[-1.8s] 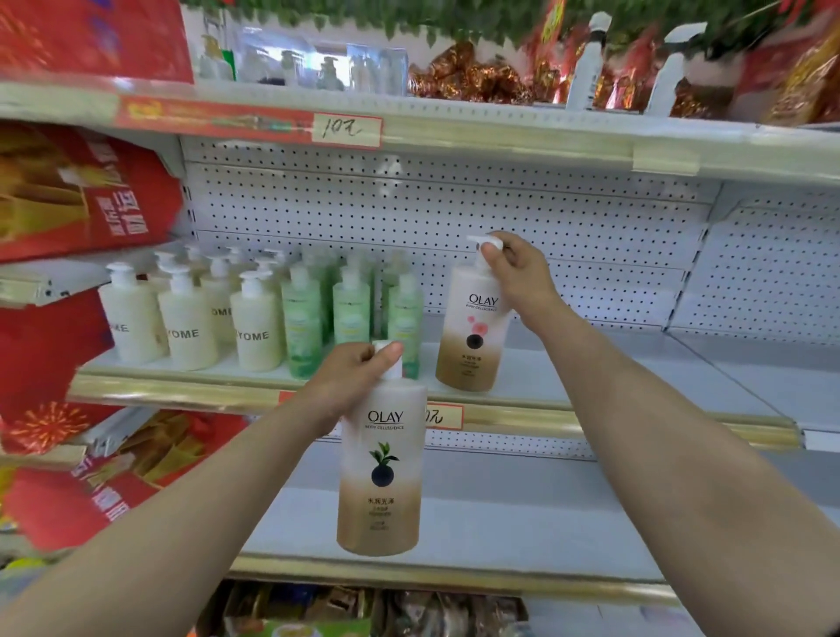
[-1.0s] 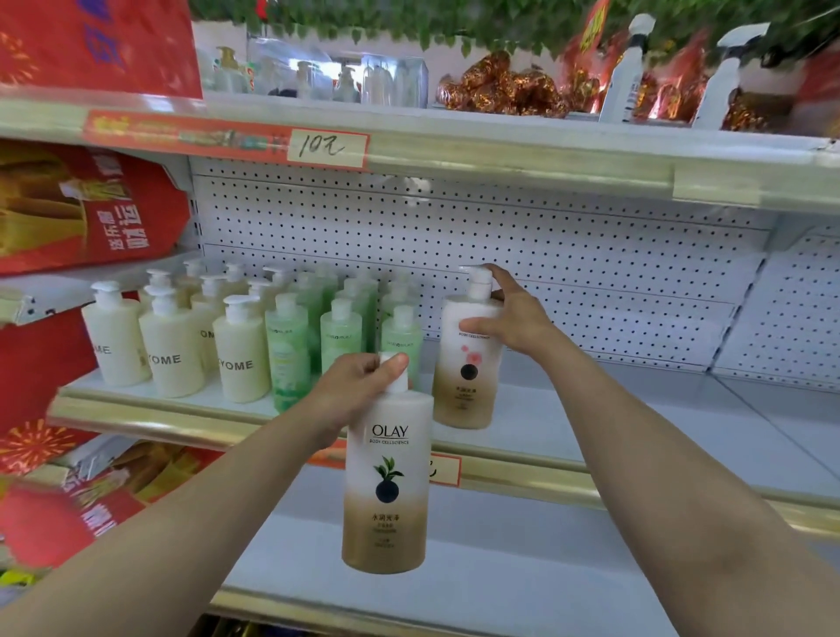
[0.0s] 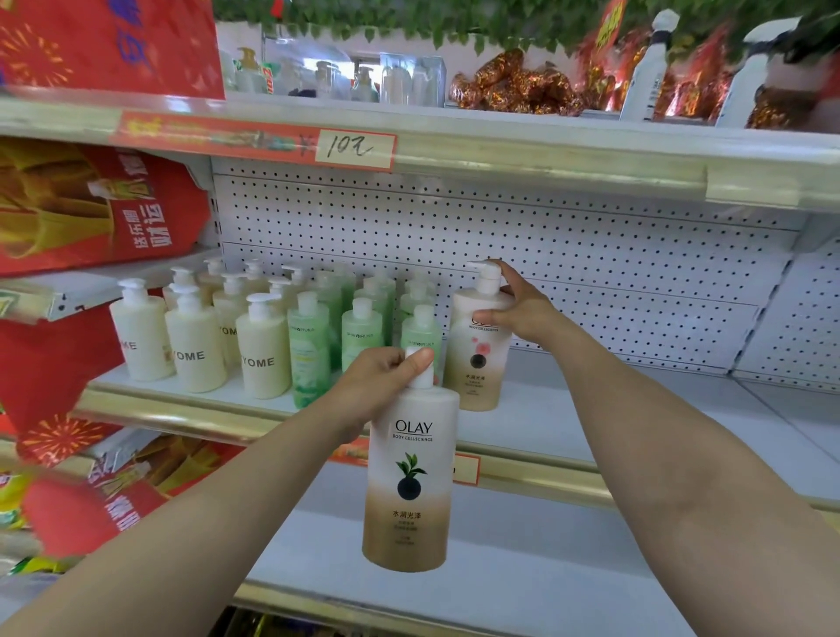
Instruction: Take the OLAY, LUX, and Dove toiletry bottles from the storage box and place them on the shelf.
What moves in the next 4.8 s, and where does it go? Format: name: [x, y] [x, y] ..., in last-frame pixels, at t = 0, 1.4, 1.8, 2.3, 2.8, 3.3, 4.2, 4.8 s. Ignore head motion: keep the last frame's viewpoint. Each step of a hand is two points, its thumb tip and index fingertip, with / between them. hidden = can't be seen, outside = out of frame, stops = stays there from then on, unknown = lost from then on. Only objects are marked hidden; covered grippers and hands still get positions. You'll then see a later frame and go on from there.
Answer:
OLAY pump bottle with pink flower: [479, 343] [456, 337] stops
OLAY pump bottle with green leaf: [411, 470] [495, 360] [487, 369] [490, 369] [487, 368] [466, 349] stops
left hand: [439, 347]/[420, 380] [446, 346]/[441, 325] [440, 347]/[439, 323] [440, 349]/[439, 322] [442, 344]/[436, 319] [630, 352]/[585, 312] outside outside
right hand: [474, 317]/[485, 261] [491, 356]/[513, 320] [483, 362]/[500, 329] [485, 363]/[500, 331] [495, 368]/[517, 343] [709, 345]/[714, 306] outside outside

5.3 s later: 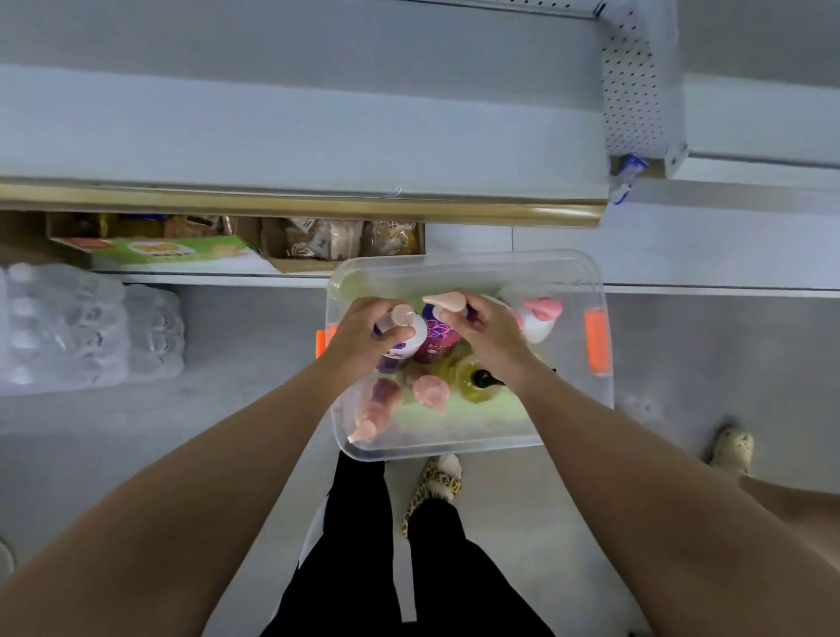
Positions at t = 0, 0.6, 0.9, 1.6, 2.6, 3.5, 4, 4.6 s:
magenta LUX pump bottle: [442, 330] [521, 318] [784, 312] hidden hidden hidden hidden hidden
white and purple LUX bottle: [400, 336] [416, 370] [484, 530] hidden hidden hidden hidden hidden
left hand: [407, 332]/[405, 309] [407, 241]/[403, 244] outside/[437, 76] unknown
right hand: [440, 312]/[442, 296] [543, 205]/[534, 220] unknown

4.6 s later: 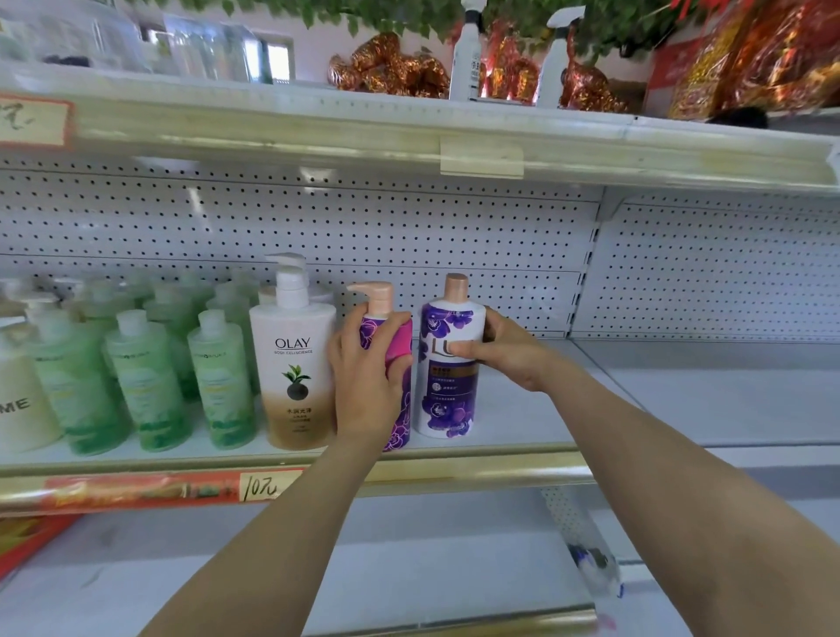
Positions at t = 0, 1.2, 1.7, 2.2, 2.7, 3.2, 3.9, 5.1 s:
magenta LUX pump bottle: [388, 374] [370, 370] stops
white and purple LUX bottle: [449, 364] [474, 361] stops
white Dove bottle with pink pump: outside outside outside outside outside outside outside [528, 386]
white Dove bottle with pink pump: outside outside outside outside outside outside outside [489, 521]
left hand: [404, 352]/[404, 316] [605, 383]/[539, 354] [615, 587]/[545, 548] outside outside outside outside [490, 421]/[475, 417]
right hand: [448, 352]/[452, 318] [680, 375]/[667, 323] [672, 535]/[654, 493] outside outside outside [650, 602]/[642, 582] [522, 325]/[515, 316]

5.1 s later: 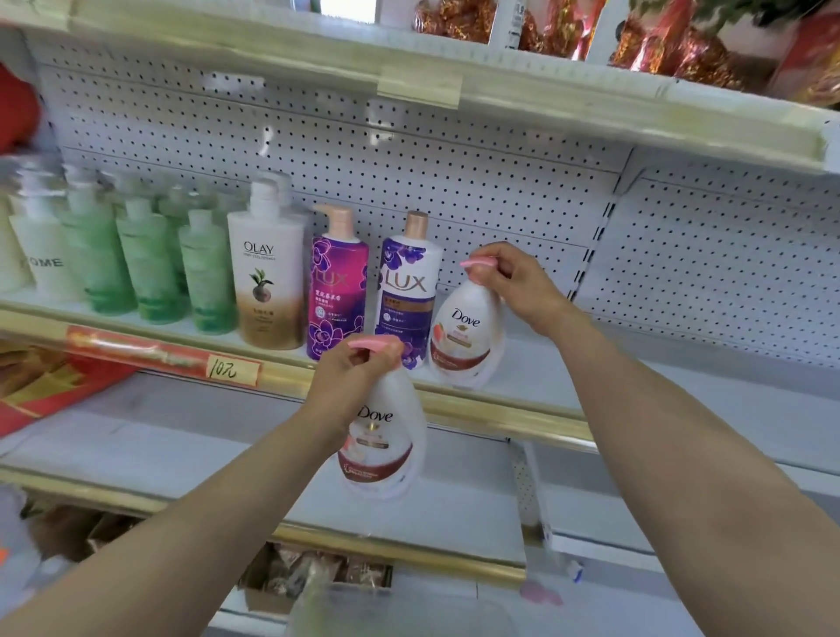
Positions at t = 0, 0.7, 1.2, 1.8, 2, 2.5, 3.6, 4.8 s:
white Dove bottle with pink pump: [466, 331] [475, 319] [478, 275] stops
white Dove bottle with pink pump: [381, 427] [432, 421] [459, 379] [495, 320] [484, 328] [475, 329] stops
left hand: [401, 342]/[395, 340] [445, 335]/[432, 331] [476, 286]/[471, 288] [452, 258]/[438, 241] [439, 281]/[427, 242] [428, 286]/[425, 243] [428, 296]/[425, 246] [381, 596]/[345, 553]
right hand: [472, 272]/[470, 263] [476, 318]/[484, 244] [492, 298]/[485, 294] [488, 328]/[505, 294] [478, 339]/[495, 302] [469, 339]/[482, 306] [480, 327]/[512, 291] [469, 578]/[491, 536]

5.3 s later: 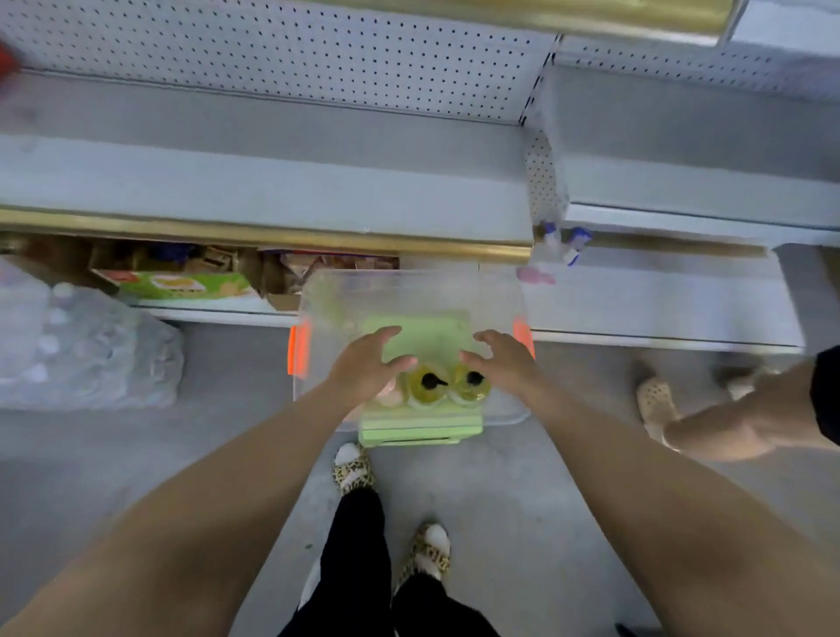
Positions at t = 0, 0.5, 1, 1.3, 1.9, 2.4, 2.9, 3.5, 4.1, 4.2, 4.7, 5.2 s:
yellow bottle with black pump: [470, 382] [465, 377] [460, 345] [458, 346] [455, 336] [473, 303] [566, 86] outside outside outside outside outside
yellow bottle with black pump: [427, 385] [427, 385] [428, 384] [430, 384] [422, 365] [423, 313] [431, 131] outside outside outside outside outside
left hand: [415, 359]/[399, 328] [440, 378]/[440, 366] [428, 397]/[441, 377] [434, 392]/[444, 376] [431, 333]/[434, 336] [435, 259]/[439, 281] outside/[463, 60] outside outside outside outside outside
right hand: [457, 353]/[475, 337] [467, 384]/[464, 376] [455, 348]/[462, 327] [454, 352]/[462, 331] [454, 323]/[455, 319] [480, 276]/[480, 282] outside/[596, 26] outside outside outside outside outside

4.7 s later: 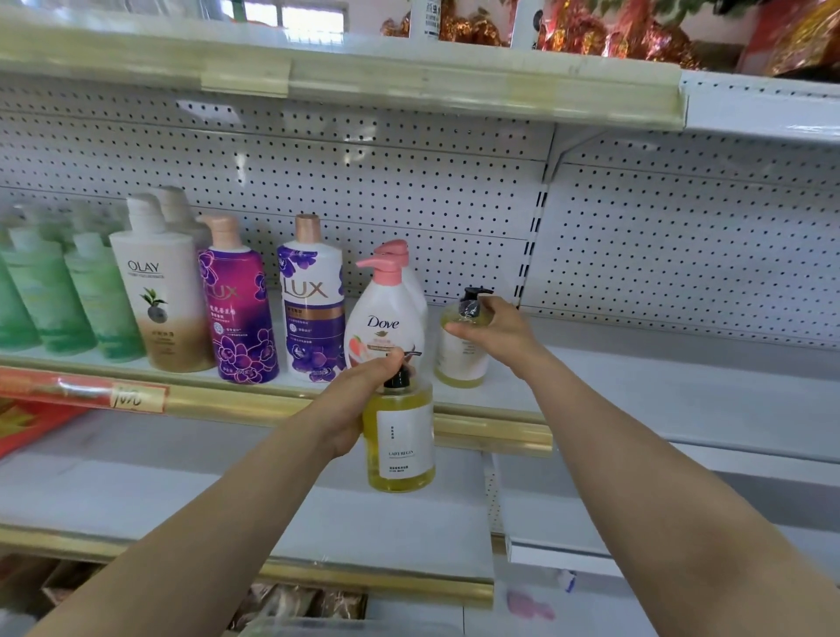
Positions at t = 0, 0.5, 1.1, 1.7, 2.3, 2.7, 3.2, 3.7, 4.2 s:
yellow bottle with black pump: [463, 343] [465, 341] [458, 338] [451, 336] [455, 334] [450, 308] stops
yellow bottle with black pump: [399, 432] [395, 429] [401, 433] [394, 432] [404, 426] [450, 375] [475, 358] [461, 359] [461, 357]
left hand: [403, 354]/[414, 372] [400, 354]/[411, 369] [405, 358]/[414, 375] [398, 351]/[410, 368] [408, 343]/[420, 363] [447, 290]/[462, 318] [396, 291]/[397, 292] [412, 328]/[407, 303] [412, 331]/[407, 303]
right hand: [444, 324]/[475, 298] [456, 330]/[477, 293] [441, 323]/[471, 297] [432, 319]/[475, 296] [442, 309]/[482, 294] [451, 368]/[442, 320] [468, 351]/[472, 323] [446, 358]/[476, 319] [445, 360]/[476, 318]

